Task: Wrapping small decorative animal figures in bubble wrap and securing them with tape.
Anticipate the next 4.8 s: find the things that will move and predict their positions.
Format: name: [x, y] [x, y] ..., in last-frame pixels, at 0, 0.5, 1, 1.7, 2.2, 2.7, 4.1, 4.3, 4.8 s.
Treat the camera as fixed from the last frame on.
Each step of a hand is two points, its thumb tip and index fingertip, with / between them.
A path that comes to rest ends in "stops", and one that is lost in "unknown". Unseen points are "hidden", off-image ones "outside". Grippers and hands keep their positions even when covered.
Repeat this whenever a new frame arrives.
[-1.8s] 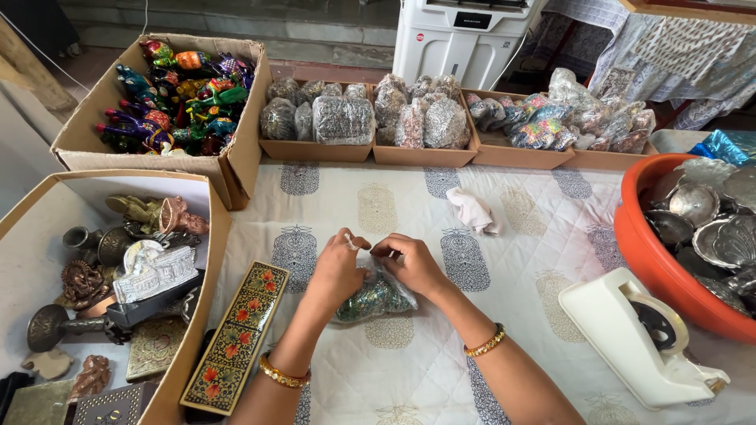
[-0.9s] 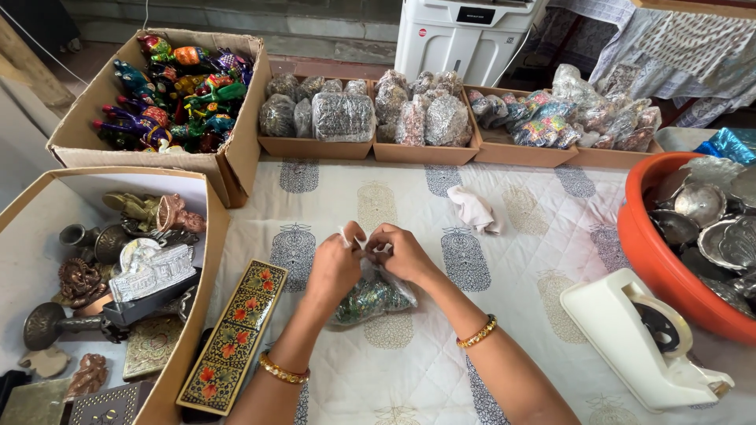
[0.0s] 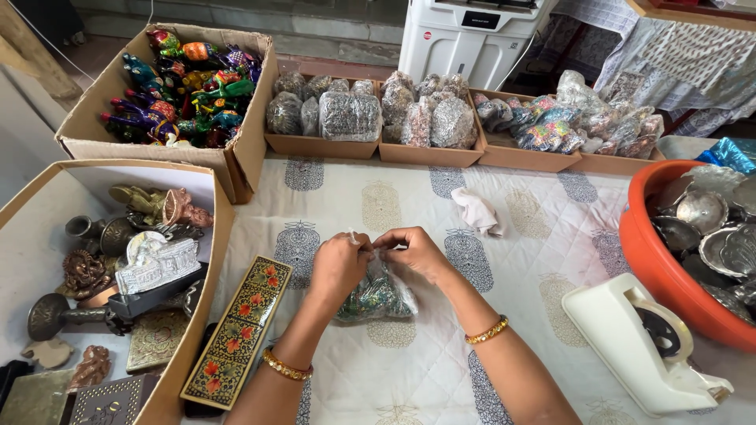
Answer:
left hand: [370, 254]/[366, 251] [371, 257]/[369, 243] [363, 259]/[366, 250] [354, 261]/[362, 258] [352, 257]/[365, 242] [352, 255]/[354, 249] [348, 249]/[356, 229] [346, 237]/[350, 230] [354, 259]/[360, 253]
right hand: [383, 257]/[375, 247] [382, 257]/[379, 253] [386, 264]/[378, 263] [381, 268]/[375, 266] [373, 265]/[366, 242] [374, 266]/[364, 248] [367, 266]/[365, 255] [369, 264]/[369, 260] [372, 264]/[374, 263]

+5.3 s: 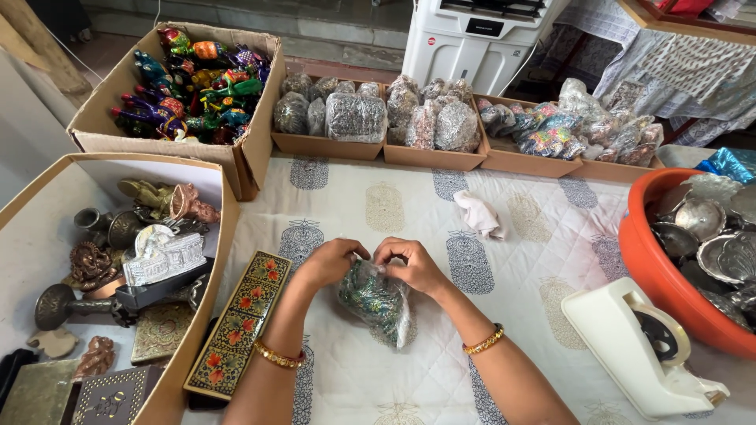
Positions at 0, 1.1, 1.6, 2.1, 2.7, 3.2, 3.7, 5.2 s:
left hand: [353, 257]/[364, 253] [348, 271]/[368, 268] [358, 270]/[372, 268] [365, 274]/[372, 270] [364, 267]/[371, 261] [376, 271]/[385, 252] [365, 275]/[372, 267] [371, 263]/[378, 254]
right hand: [381, 271]/[380, 270] [388, 277]/[384, 277] [396, 281]/[391, 280] [399, 282]/[391, 281] [397, 282]/[391, 279] [393, 277]/[390, 273] [383, 273]/[384, 268] [389, 277]/[387, 273]

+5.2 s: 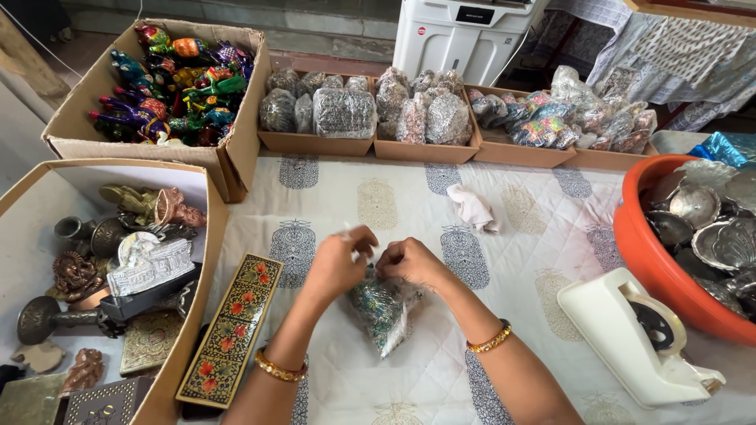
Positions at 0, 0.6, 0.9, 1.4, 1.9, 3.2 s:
left hand: [363, 262]/[370, 252] [362, 257]/[358, 254] [370, 257]/[368, 253] [374, 262]/[375, 259] [364, 272]/[366, 262] [375, 293]/[373, 263]

